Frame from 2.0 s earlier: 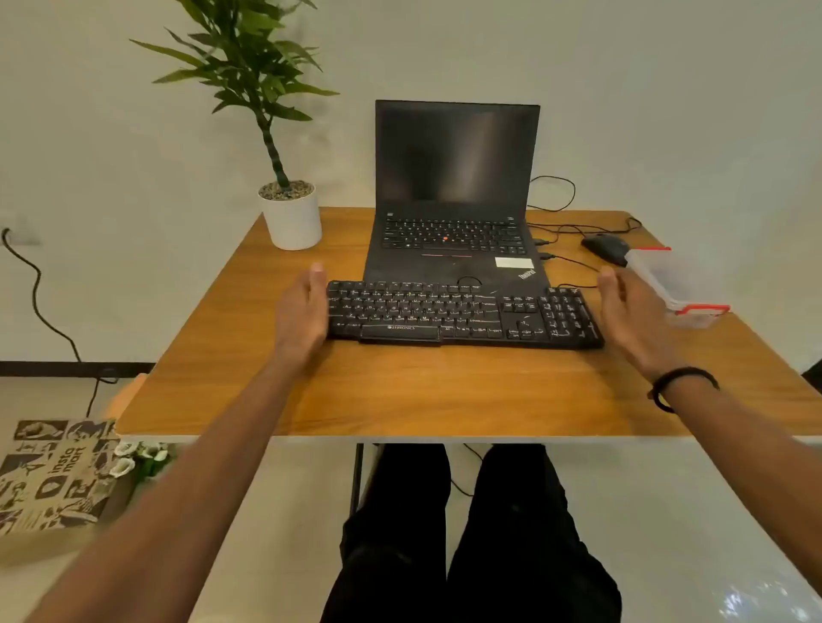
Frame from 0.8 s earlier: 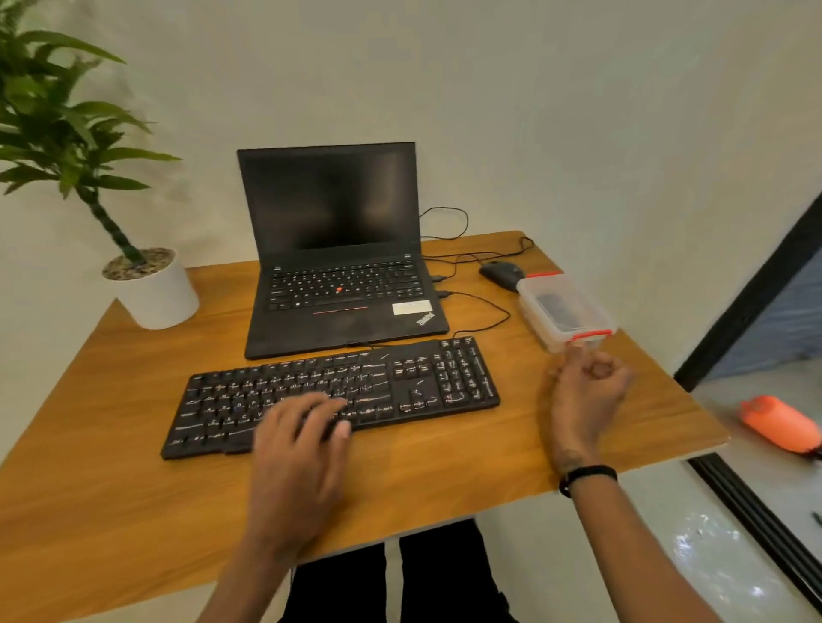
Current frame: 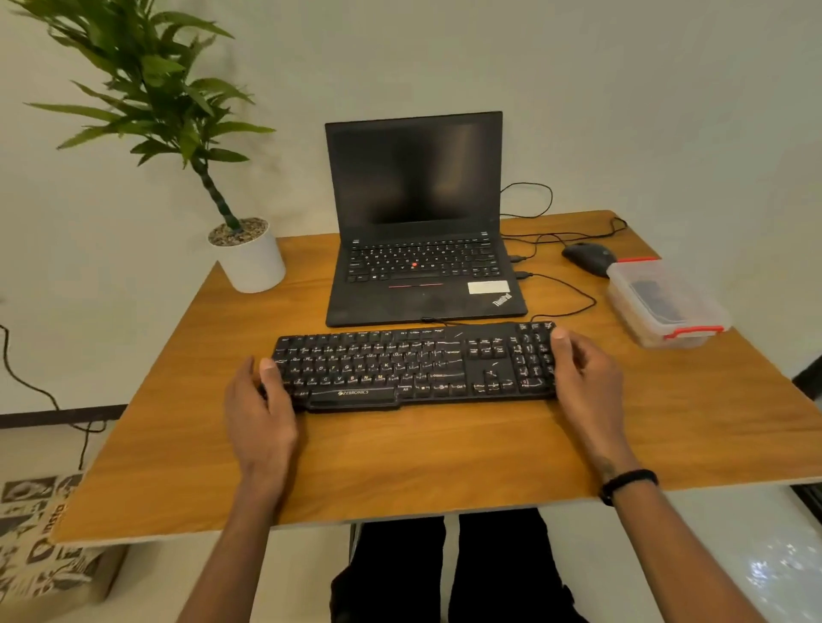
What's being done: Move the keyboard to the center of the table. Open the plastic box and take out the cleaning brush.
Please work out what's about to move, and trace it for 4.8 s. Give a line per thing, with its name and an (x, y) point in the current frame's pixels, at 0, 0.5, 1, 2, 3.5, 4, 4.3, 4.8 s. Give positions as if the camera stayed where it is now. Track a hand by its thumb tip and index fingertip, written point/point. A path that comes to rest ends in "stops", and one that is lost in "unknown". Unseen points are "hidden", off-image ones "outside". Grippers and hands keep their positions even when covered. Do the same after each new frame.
black external keyboard: (416, 366) (412, 397) (411, 425) stops
clear plastic box with red latches: (663, 312) (663, 312) (663, 312) (662, 308) (679, 383) (683, 382) (687, 377) (687, 377)
clear plastic lid: (668, 295) (668, 295) (668, 295) (667, 293) (676, 364) (681, 360) (686, 330) (646, 285)
left hand: (266, 361)/(252, 361) (255, 402)/(245, 387) (243, 437)/(222, 410) (615, 256)/(600, 239) (612, 348)/(618, 373) (640, 350)/(635, 363) (652, 327)/(631, 318) (600, 257)/(604, 291)
right hand: (559, 330)/(545, 334) (569, 359)/(550, 378) (576, 392)/(566, 381) (685, 307)/(729, 324) (767, 359)/(738, 375) (771, 354)/(763, 361) (779, 321)/(773, 320) (733, 252)/(700, 275)

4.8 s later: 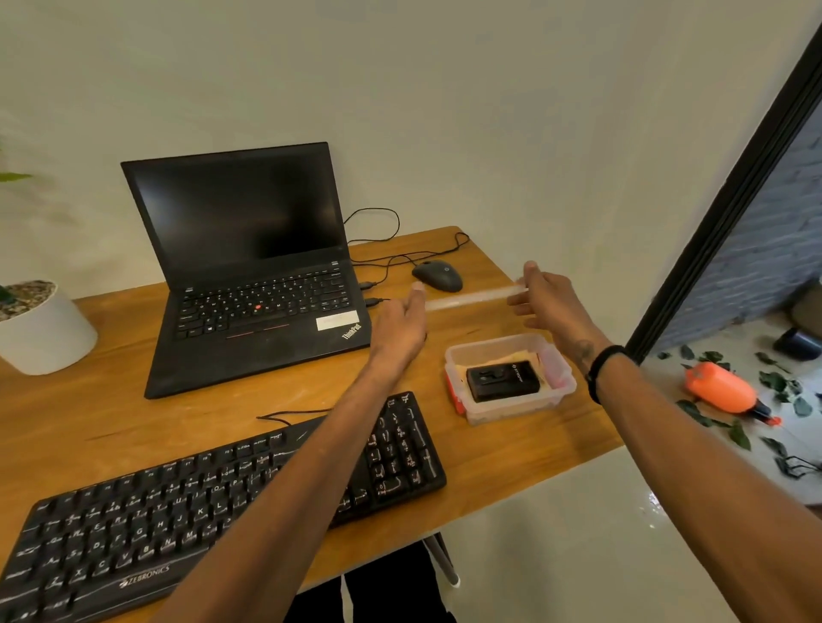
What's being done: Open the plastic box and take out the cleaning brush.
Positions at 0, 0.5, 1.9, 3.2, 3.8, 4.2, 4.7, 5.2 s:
clear plastic lid: (473, 298) (452, 329) stops
black cleaning brush: (502, 380) (502, 380) (333, 428) (245, 523) (283, 531) (286, 536) (294, 533) (359, 479)
left hand: (420, 281)/(430, 313) (454, 327)/(441, 322) (326, 424)/(314, 395) (231, 497)/(262, 477) (272, 505)/(291, 501) (275, 508)/(299, 493) (279, 519)/(300, 489) (284, 503)/(262, 445)
right hand: (530, 262)/(512, 284) (514, 297)/(515, 305) (337, 454)/(354, 397) (245, 523)/(243, 491) (275, 519)/(278, 501) (279, 514)/(282, 513) (287, 509)/(287, 517) (343, 499)/(363, 461)

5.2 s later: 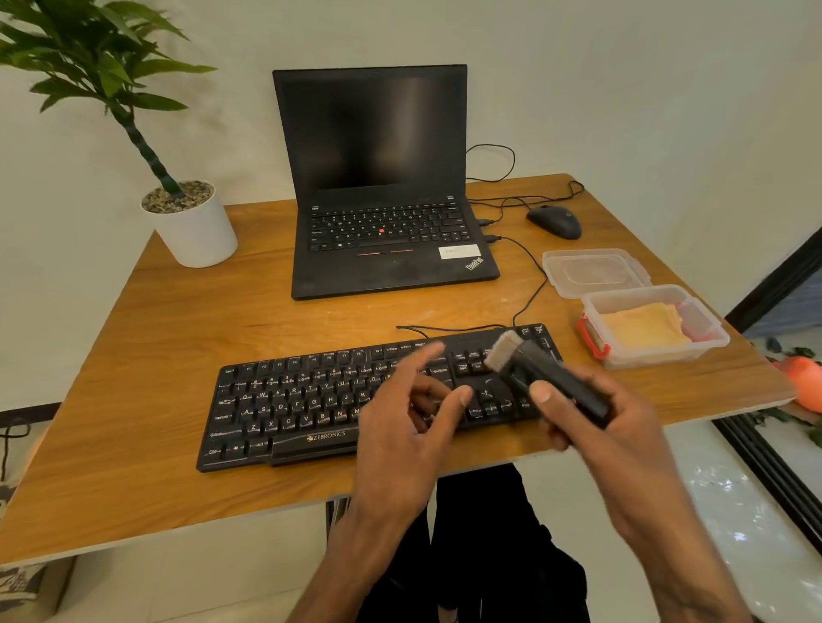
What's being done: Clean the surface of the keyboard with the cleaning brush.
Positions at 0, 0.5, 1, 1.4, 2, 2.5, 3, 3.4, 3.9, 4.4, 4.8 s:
black cleaning brush: (550, 379) (585, 299) (564, 296) (504, 311) (542, 298) (553, 285) (512, 309) (580, 291) (569, 313) (607, 373) (558, 302)
left hand: (466, 393)/(440, 342) (495, 432)/(483, 403) (486, 433)/(469, 396) (488, 433)/(473, 399) (488, 431)/(472, 399) (490, 432)/(473, 396) (489, 432)/(471, 398) (488, 430)/(470, 396) (487, 428)/(467, 392) stops
right hand: (541, 391)/(541, 368) (567, 299)/(601, 263) (547, 308)/(568, 269) (488, 319)/(505, 274) (525, 308)/(550, 256) (541, 288)/(571, 241) (496, 317)/(514, 265) (565, 292)/(602, 247) (553, 312)/(583, 268) (587, 371)/(608, 322) (544, 301)/(572, 253)

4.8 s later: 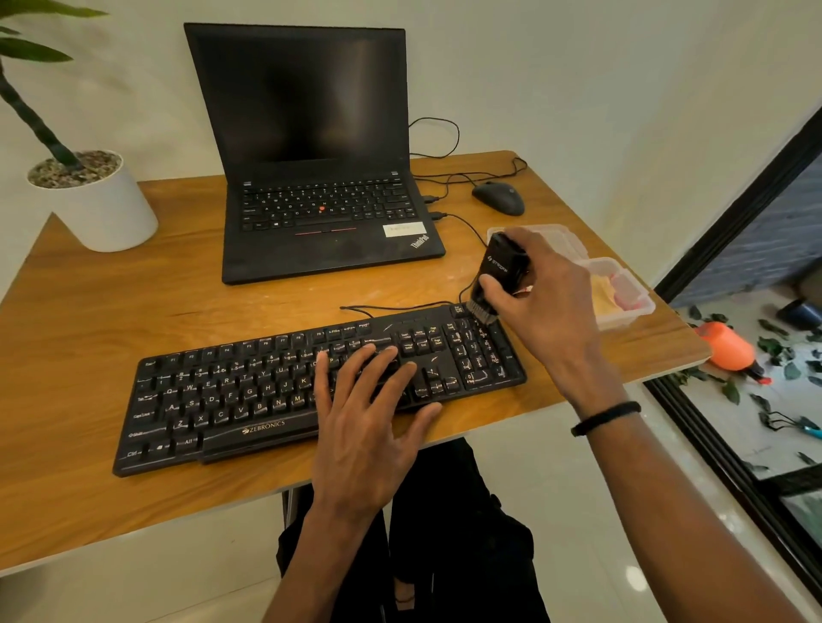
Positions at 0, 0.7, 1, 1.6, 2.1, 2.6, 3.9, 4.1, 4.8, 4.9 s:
black cleaning brush: (498, 275) (523, 310) (484, 278) (514, 318) (479, 290) (510, 334) (468, 290) (482, 334) (466, 327) (495, 322)
right hand: (484, 274)/(510, 225) (503, 311)/(520, 259) (468, 285)/(488, 232) (496, 319)/(510, 268) (464, 294)/(485, 246) (492, 335)/(509, 284) (463, 304)/(470, 257) (481, 355)/(475, 320) (458, 337)/(468, 275) (482, 330)/(501, 275)

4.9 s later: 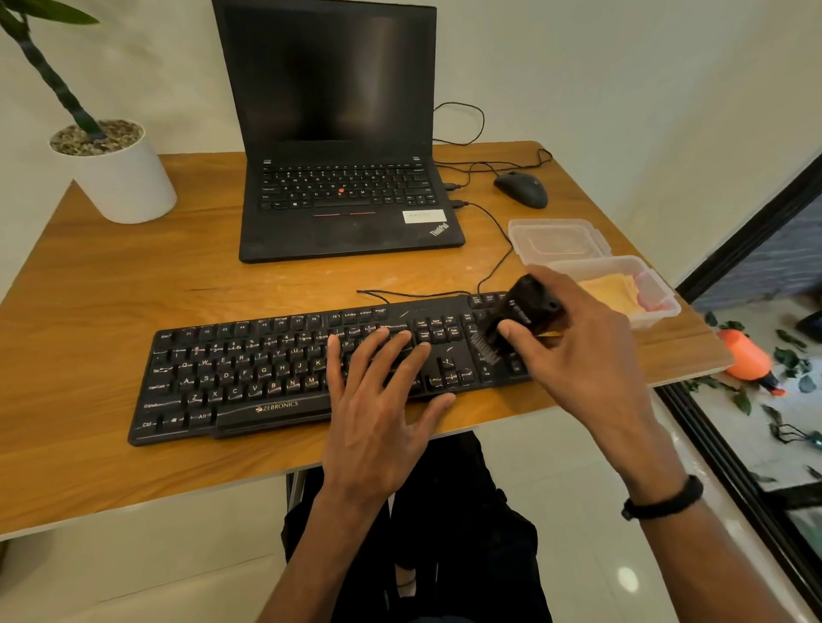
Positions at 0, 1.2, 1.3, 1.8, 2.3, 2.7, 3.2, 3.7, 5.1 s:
black cleaning brush: (518, 316) (559, 324) (517, 333) (528, 285) (520, 262) (441, 319) (429, 311) (452, 345) (466, 355)
left hand: (447, 396)/(419, 347) (449, 397)/(420, 346) (449, 396)/(421, 346) (450, 397)/(422, 346) (452, 396)/(424, 344) (454, 393)/(401, 314) (454, 394)/(395, 313) (430, 395)/(374, 315) (429, 395)/(371, 317)
right hand: (504, 324)/(527, 268) (536, 331)/(570, 275) (502, 341)/(530, 282) (510, 288)/(543, 237) (508, 269)/(532, 212) (441, 338)/(410, 276) (428, 327)/(402, 265) (441, 363)/(452, 289) (447, 359)/(470, 292)

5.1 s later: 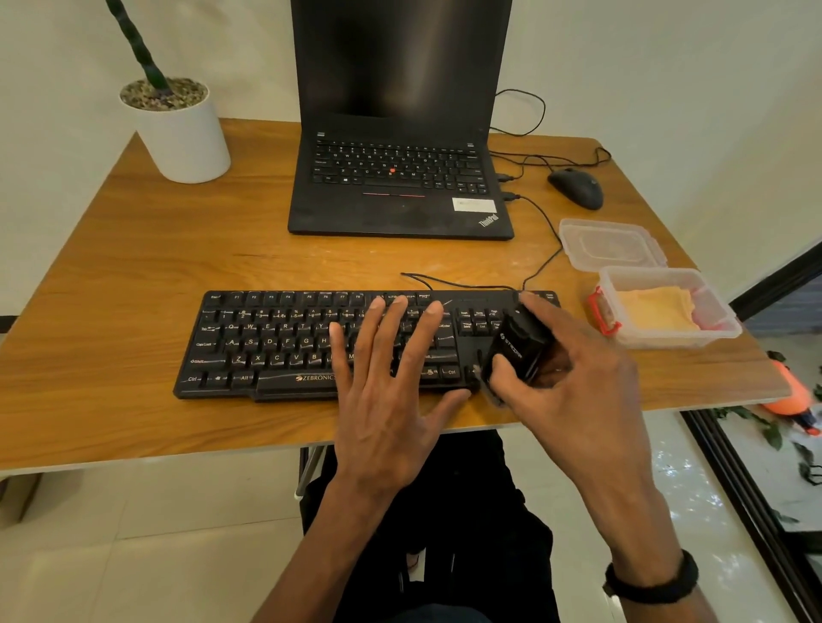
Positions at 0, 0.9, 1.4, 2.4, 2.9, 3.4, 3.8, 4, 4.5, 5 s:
black cleaning brush: (516, 351) (539, 363) (575, 346) (487, 273) (494, 293) (531, 276) (534, 281) (485, 309) (491, 269) (471, 264)
left hand: (467, 387)/(422, 301) (468, 386)/(421, 302) (468, 386)/(420, 299) (468, 388)/(420, 301) (468, 388)/(421, 302) (468, 388)/(421, 304) (469, 389)/(420, 302) (467, 388)/(418, 303) (396, 384)/(284, 288) (312, 403)/(181, 301)
right hand: (497, 352)/(528, 287) (513, 378)/(558, 312) (552, 359)/(598, 299) (468, 282)/(499, 240) (482, 304)/(503, 252) (515, 283)/(537, 234) (518, 287)/(541, 235) (471, 323)/(481, 266) (498, 290)/(480, 220) (477, 276)/(446, 213)

